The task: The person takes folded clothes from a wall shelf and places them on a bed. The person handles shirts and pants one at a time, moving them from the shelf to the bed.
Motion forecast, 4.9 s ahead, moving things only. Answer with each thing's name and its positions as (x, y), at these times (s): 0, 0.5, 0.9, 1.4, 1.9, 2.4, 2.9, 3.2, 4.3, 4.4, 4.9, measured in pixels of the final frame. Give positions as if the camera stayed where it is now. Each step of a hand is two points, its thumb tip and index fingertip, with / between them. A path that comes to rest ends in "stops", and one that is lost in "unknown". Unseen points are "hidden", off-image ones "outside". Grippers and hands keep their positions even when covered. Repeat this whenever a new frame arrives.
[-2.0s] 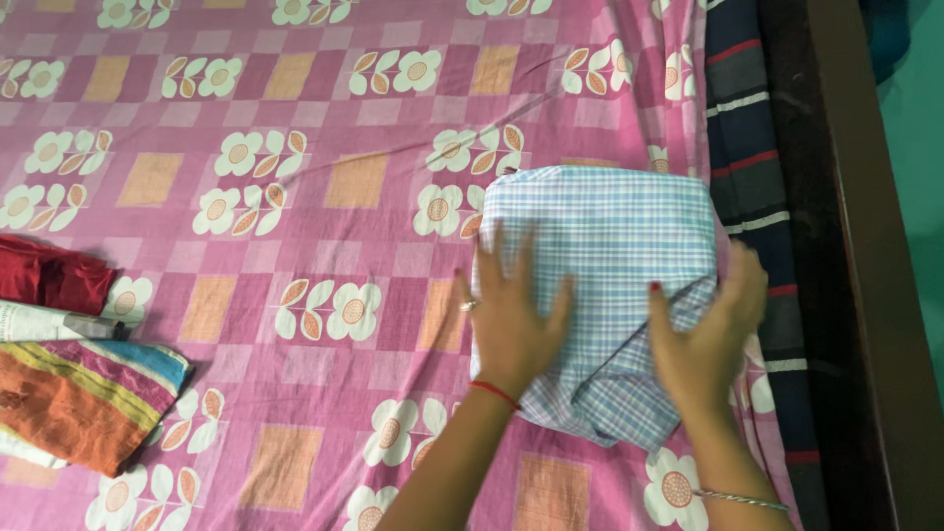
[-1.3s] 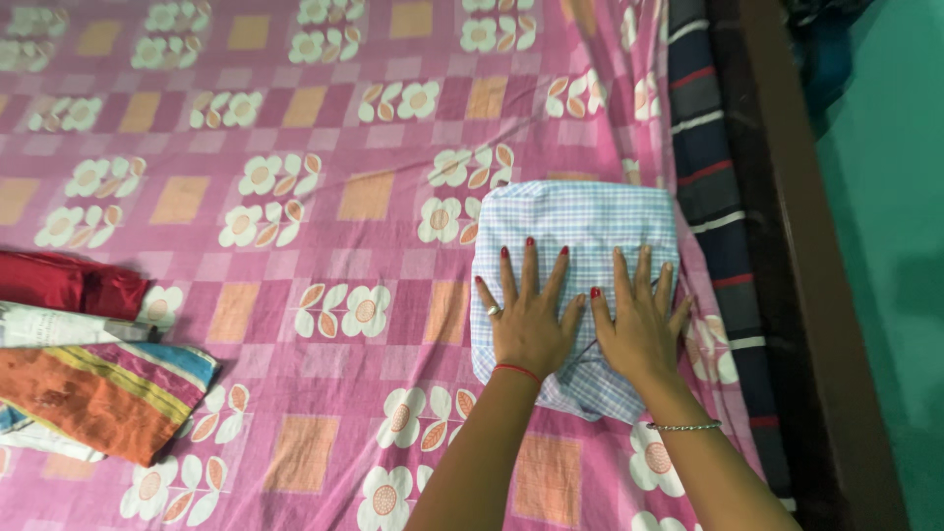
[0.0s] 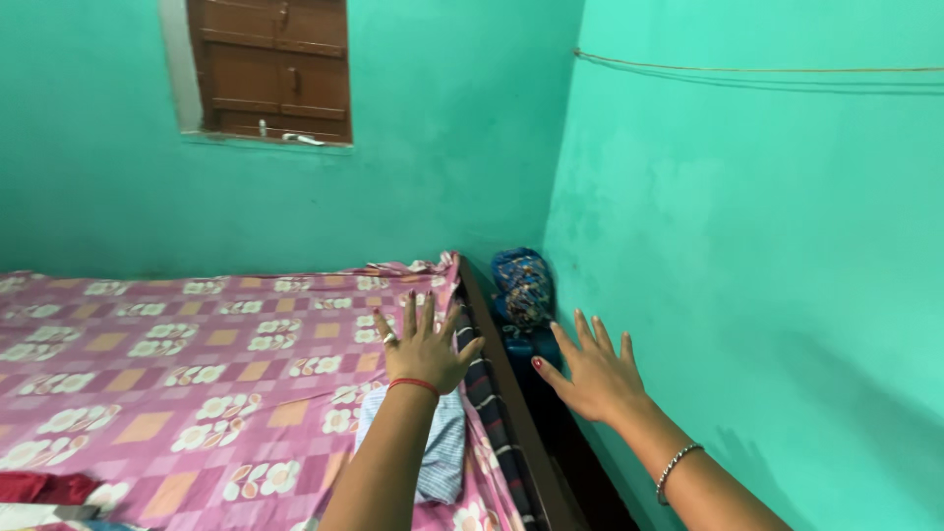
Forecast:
left hand: (483, 341)/(457, 299) (561, 355)/(544, 311) (745, 350)/(727, 290) outside unknown
right hand: (538, 365)/(558, 322) (703, 374)/(731, 324) outside unknown

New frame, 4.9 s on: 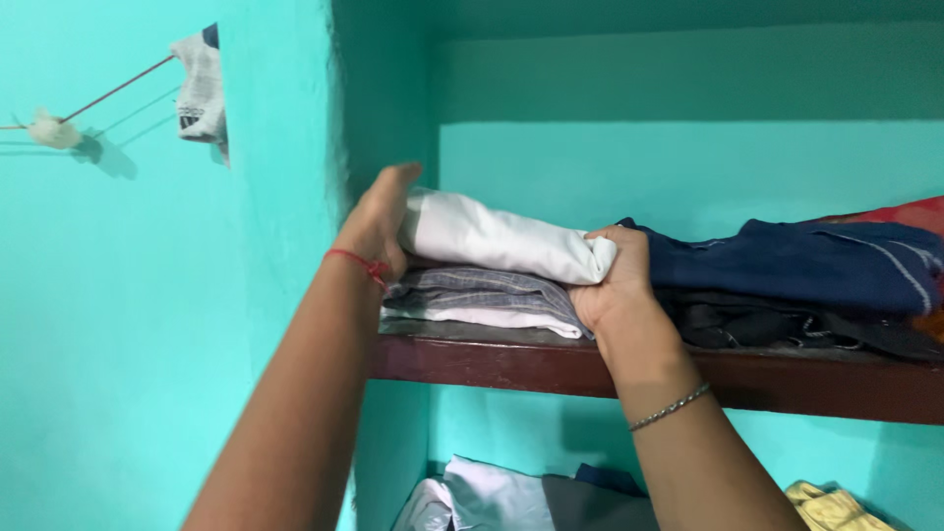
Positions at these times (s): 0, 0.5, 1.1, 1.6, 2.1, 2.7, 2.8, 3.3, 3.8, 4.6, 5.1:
folded off-white pants: (501, 239) (496, 248) (520, 265) (503, 313) (299, 456) outside outside hidden hidden outside outside
left hand: (413, 167)/(423, 187) (398, 183)/(432, 196) (416, 239)/(448, 236) (356, 285)/(404, 262) outside/(40, 467) unknown
right hand: (593, 228)/(565, 224) (589, 223)/(567, 216) (591, 276)/(583, 228) (619, 333)/(580, 302) (434, 451)/(407, 415) outside unknown

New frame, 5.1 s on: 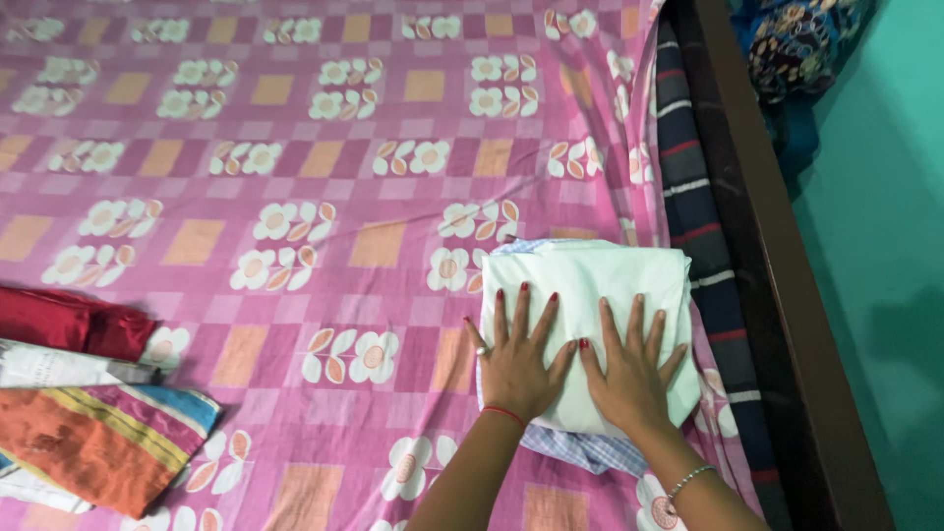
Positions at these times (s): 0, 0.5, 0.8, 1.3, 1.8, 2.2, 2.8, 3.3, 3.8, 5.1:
left hand: (575, 345)/(555, 295) (574, 336)/(556, 286) (577, 312)/(566, 253) (826, 394)/(748, 234) unknown
right hand: (582, 347)/(607, 299) (580, 337)/(603, 291) (605, 320)/(636, 266) (884, 456)/outside unknown

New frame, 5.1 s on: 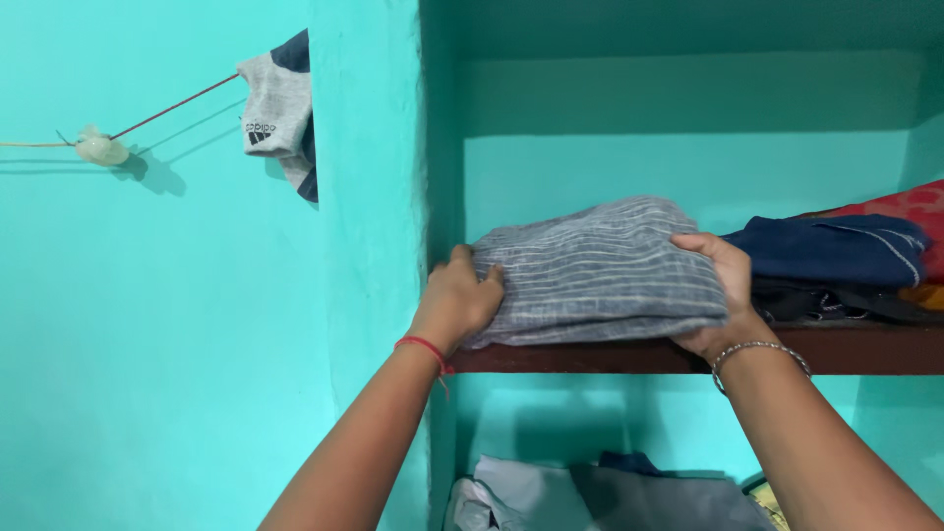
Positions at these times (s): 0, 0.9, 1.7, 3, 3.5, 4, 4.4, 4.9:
folded grey striped shirt: (593, 277) (652, 347) outside hidden hidden hidden hidden hidden
left hand: (500, 264)/(468, 251) (534, 328)/(546, 329) outside unknown
right hand: (683, 235)/(641, 231) (716, 311)/(673, 310) (563, 390)/(511, 413) unknown

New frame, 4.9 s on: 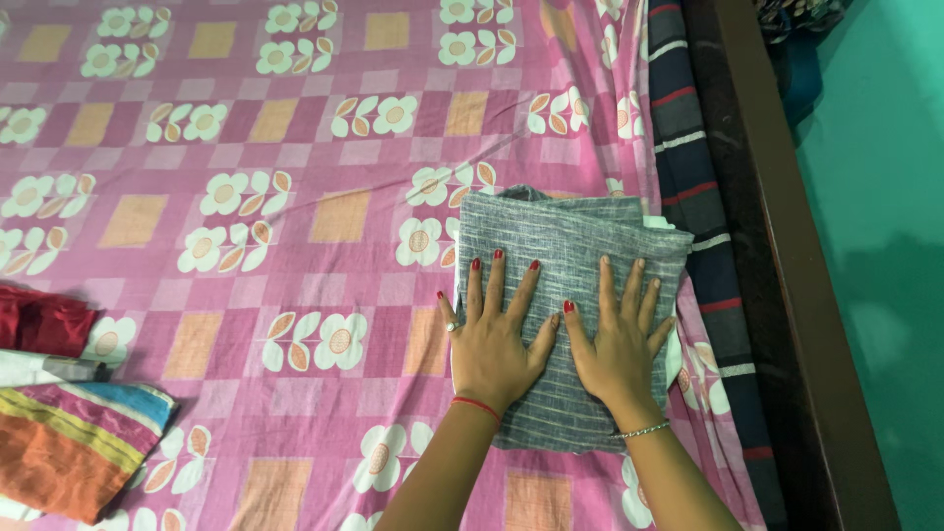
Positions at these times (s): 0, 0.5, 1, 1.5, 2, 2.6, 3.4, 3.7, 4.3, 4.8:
left hand: (554, 320)/(532, 263) (557, 310)/(529, 252) (712, 353)/(647, 204) unknown
right hand: (565, 310)/(603, 261) (584, 308)/(624, 255) (820, 358)/(933, 213) unknown

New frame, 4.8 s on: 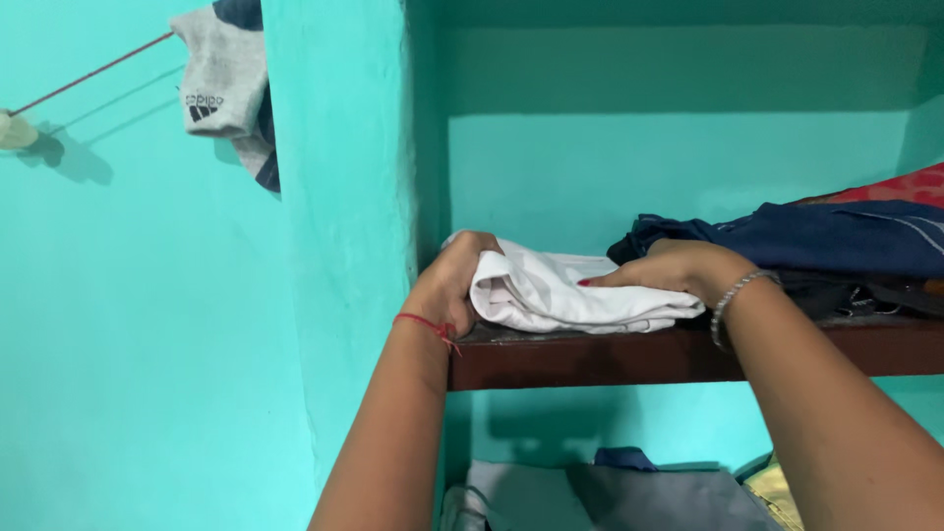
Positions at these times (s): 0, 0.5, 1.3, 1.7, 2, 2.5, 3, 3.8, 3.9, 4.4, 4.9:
folded soft white shirt: (568, 292) (571, 287) (621, 394) outside outside hidden hidden hidden hidden hidden hidden
left hand: (504, 248)/(513, 251) (511, 242)/(522, 237) (507, 408)/(535, 362) outside unknown
right hand: (588, 287)/(631, 293) (607, 281)/(615, 303) (708, 356)/(657, 361) outside outside unknown

